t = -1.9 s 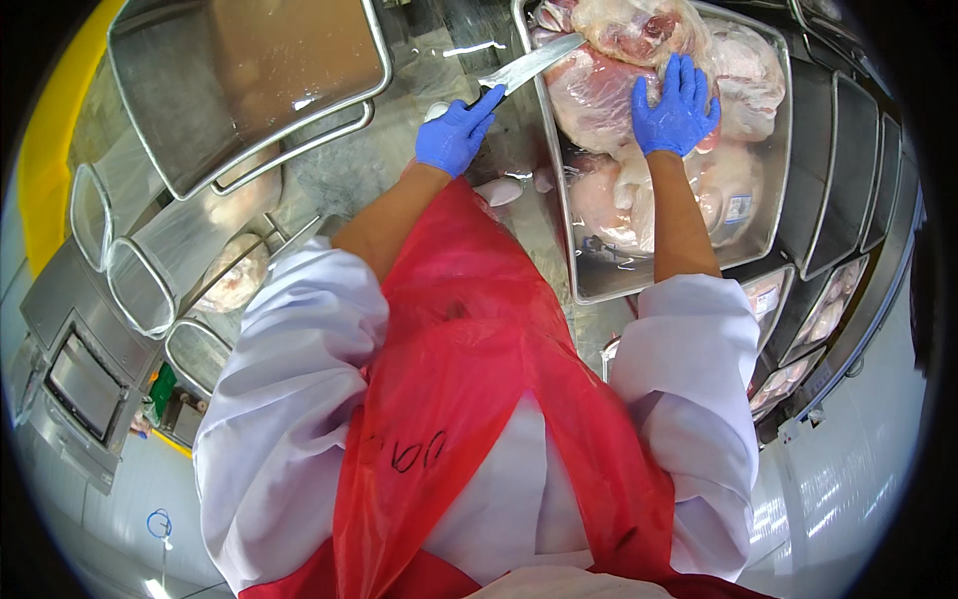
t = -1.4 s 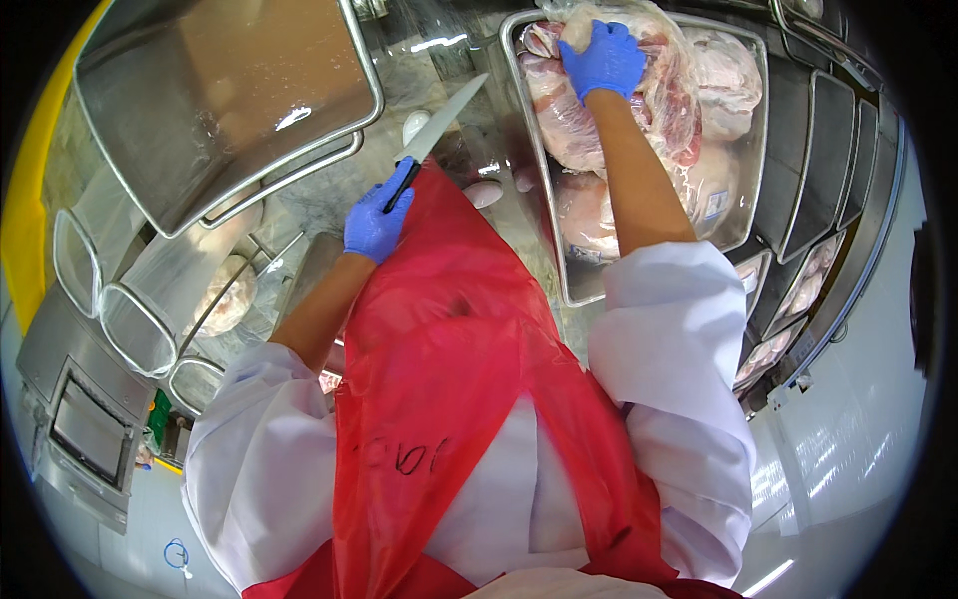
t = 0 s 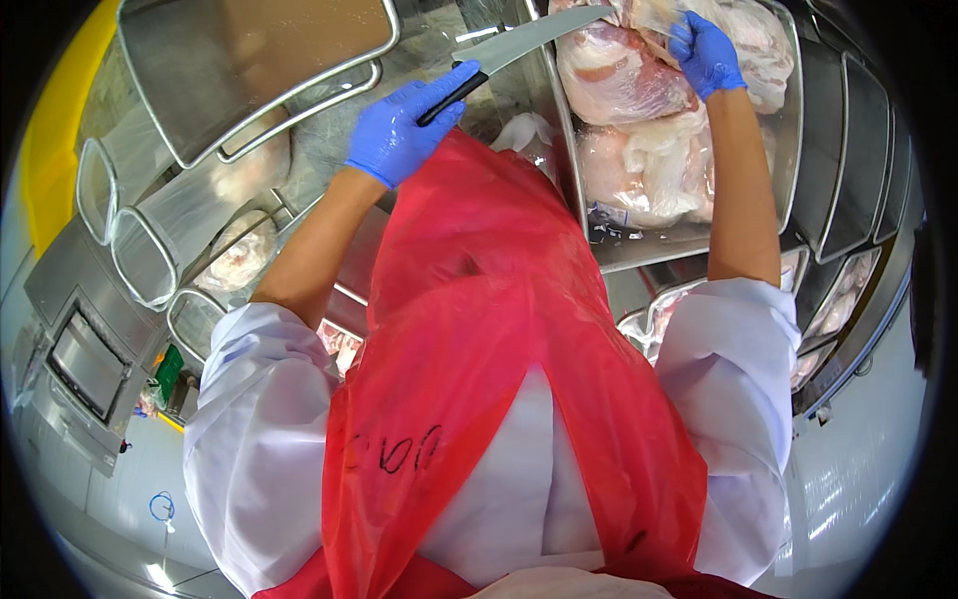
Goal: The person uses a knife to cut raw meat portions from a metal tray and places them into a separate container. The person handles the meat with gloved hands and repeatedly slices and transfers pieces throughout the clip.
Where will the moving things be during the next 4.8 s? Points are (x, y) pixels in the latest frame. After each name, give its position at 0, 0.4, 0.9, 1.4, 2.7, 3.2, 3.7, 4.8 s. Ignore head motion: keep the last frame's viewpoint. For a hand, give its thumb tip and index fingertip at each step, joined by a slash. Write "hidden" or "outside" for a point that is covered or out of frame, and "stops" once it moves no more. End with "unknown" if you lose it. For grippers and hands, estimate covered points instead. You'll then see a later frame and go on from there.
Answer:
black-handled knife: (504, 49) (476, 55) (488, 5) outside outside outside outside (522, 9)
large raw pork leg: (632, 48) (633, 35) (624, 44) (623, 51) (620, 47) (628, 66) (630, 69) (619, 65)
clear plastic meat wrapper: (666, 18) hidden hidden hidden (697, 21) stops
left hand: (453, 113)/(464, 74) (436, 123)/(440, 82) (450, 49)/(469, 14) outside outside outside outside (485, 33)/(497, 16)
right hand: (683, 14)/(681, 20) outside outside outside (697, 49)/(725, 68) (724, 78)/(733, 86) (731, 90)/(732, 80) (726, 75)/(727, 85)

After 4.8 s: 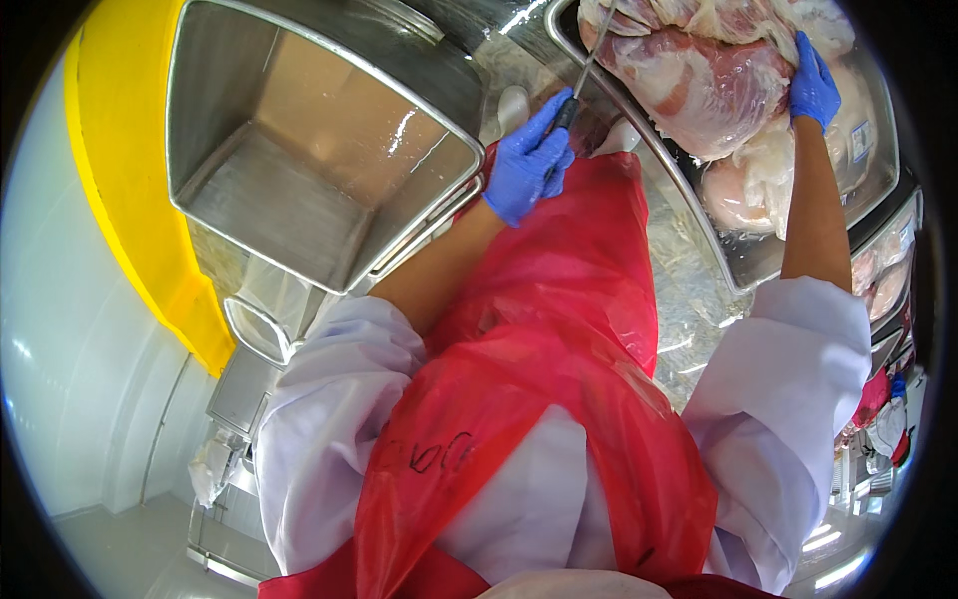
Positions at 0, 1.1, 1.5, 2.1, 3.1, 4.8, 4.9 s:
black-handled knife: (584, 78) outside outside (573, 39) (572, 43) (594, 45) (587, 51)
large raw pork leg: (696, 60) (689, 44) (685, 45) (703, 55) (709, 52) (689, 22) (689, 28)
left hand: (566, 133)/(562, 94) (509, 34)/(516, 7) (560, 7)/outside (550, 110)/(555, 60) (557, 105)/(558, 68) (603, 80)/(588, 39) (588, 82)/(573, 42)
right hand: (801, 37)/(804, 41) (794, 34)/(800, 45) (779, 24)/(792, 34) (789, 41)/(807, 50) (806, 43)/(810, 50) (791, 30)/(801, 39) (781, 25)/(804, 27)

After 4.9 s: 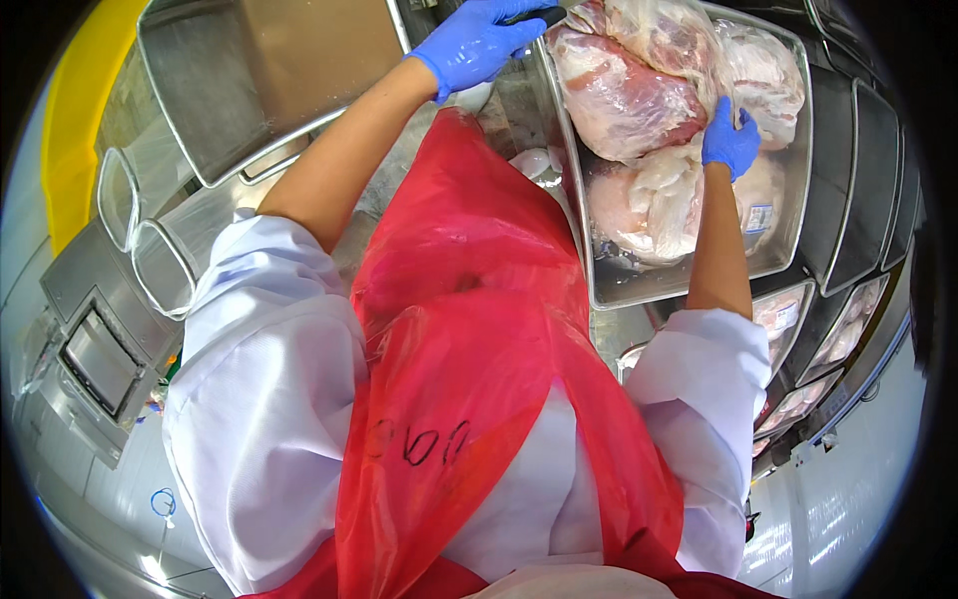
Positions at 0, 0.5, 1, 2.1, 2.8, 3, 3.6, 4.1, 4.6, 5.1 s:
black-handled knife: (554, 12) (441, 4) outside (489, 19) outside outside hidden hidden hidden hidden
large raw pork leg: (636, 73) (631, 85) (634, 88) (651, 92) (653, 79) (644, 70) (635, 80) (636, 82) (652, 73) (643, 79)
clear plastic meat wrapper: (686, 45) (662, 20) (652, 21) (672, 47) (685, 43) (678, 37) (654, 36) (656, 38) (663, 17) (657, 19)
left hand: (544, 25)/(546, 8) (409, 47)/(422, 16) (398, 21)/outside (400, 47)/(441, 3) (556, 34)/(534, 25) (486, 23)/outside unknown
right hand: (718, 92)/(740, 107) (627, 11)/(639, 8) (679, 44)/(674, 35) (698, 149)/(695, 137) (645, 77)/(643, 77) (640, 67)/(640, 72) (627, 80)/(623, 83) (627, 80)/(619, 81) (637, 37)/(633, 38) (624, 31)/(622, 41)

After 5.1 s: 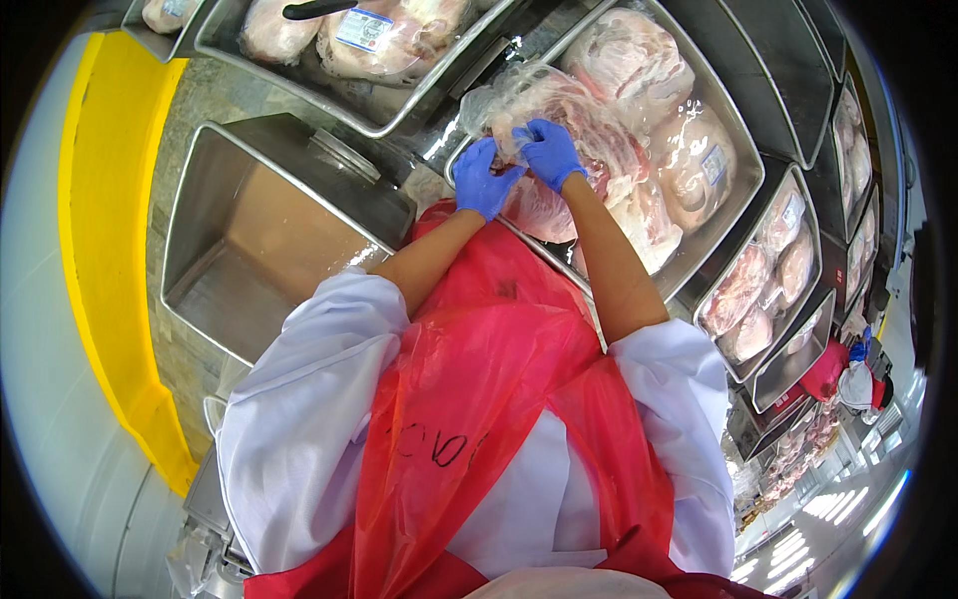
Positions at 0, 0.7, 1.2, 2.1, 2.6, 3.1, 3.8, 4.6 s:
black-handled knife: (341, 4) (341, 4) (341, 4) (341, 4) (341, 4) (341, 4) (344, 5) (465, 245)
clear plastic meat wrapper: (527, 102) (525, 103) (537, 94) (550, 94) (531, 91) (531, 92) (539, 95) hidden
left hand: (523, 169)/(503, 148) (482, 122)/(487, 126) (499, 102)/(497, 111) (533, 99)/(521, 110) (537, 168)/(531, 140) (532, 165)/(524, 154) (336, 21)/(319, 10) (445, 296)/(437, 261)
right hand: (513, 133)/(519, 137) (499, 136)/(510, 141) (524, 119)/(532, 125) (553, 99)/(547, 105) (546, 81)/(549, 89) (570, 98)/(563, 100) (527, 168)/(531, 120) (531, 132)/(548, 127)

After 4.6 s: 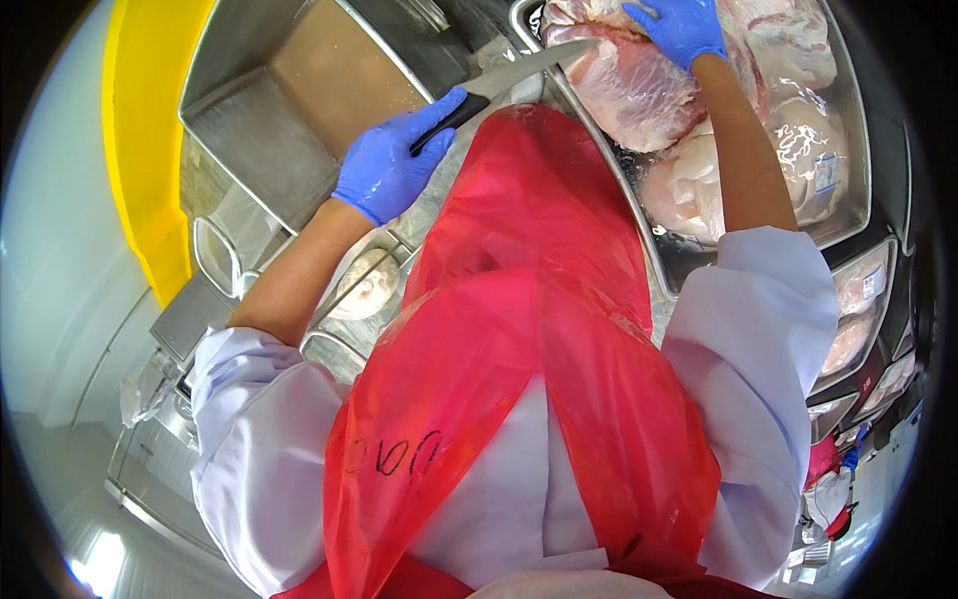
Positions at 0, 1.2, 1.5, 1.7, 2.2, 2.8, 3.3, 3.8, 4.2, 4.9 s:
black-handled knife: (498, 81) (562, 66) (554, 82) (553, 86) (563, 81) (524, 90) (515, 67) (566, 50) (573, 71) (534, 59)
large raw pork leg: (644, 52) (641, 49) (642, 58) (650, 62) (658, 65) (654, 64) (650, 65) (651, 63) (659, 66) (666, 76)
left hand: (451, 137)/(458, 93) (538, 114)/(537, 75) (534, 138)/(532, 99) (535, 143)/(531, 107) (547, 128)/(543, 99) (501, 138)/(499, 99) (495, 80)/(494, 54) (540, 104)/(546, 64) (551, 133)/(547, 95) (509, 88)/(511, 50)
right hand: (634, 10)/(656, 17) (659, 20)/outside (660, 15)/outside (662, 7)/outside outside outside outside (690, 12)/outside (699, 8)/outside outside

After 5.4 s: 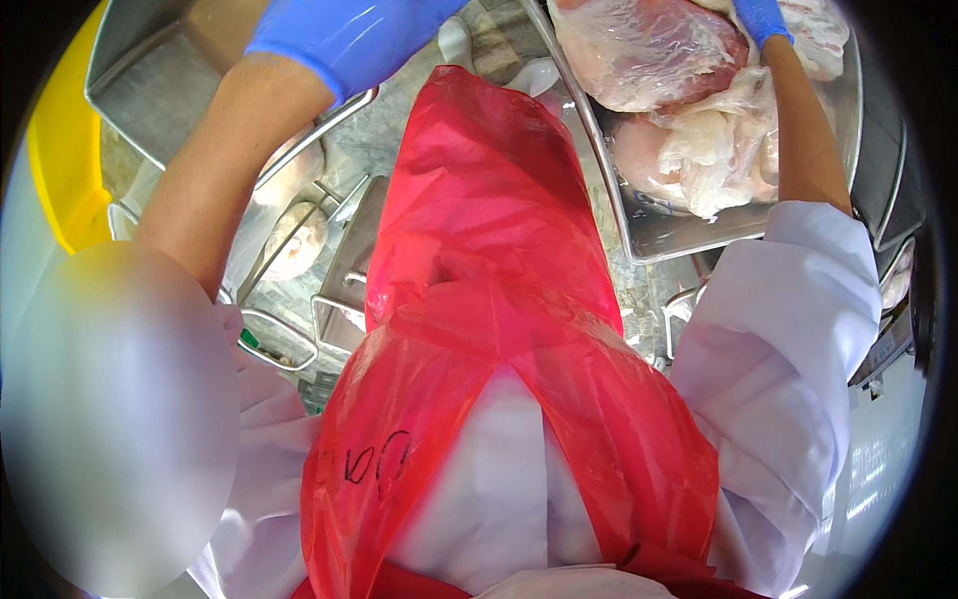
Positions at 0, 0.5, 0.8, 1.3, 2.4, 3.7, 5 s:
black-handled knife: outside outside outside (554, 2) outside outside outside
large raw pork leg: (659, 33) (651, 24) (651, 26) (663, 25) (638, 24) (650, 29) (638, 47)
left hand: outside outside (513, 13)/outside (517, 55)/(528, 12) outside (506, 49)/(519, 12) (496, 33)/outside

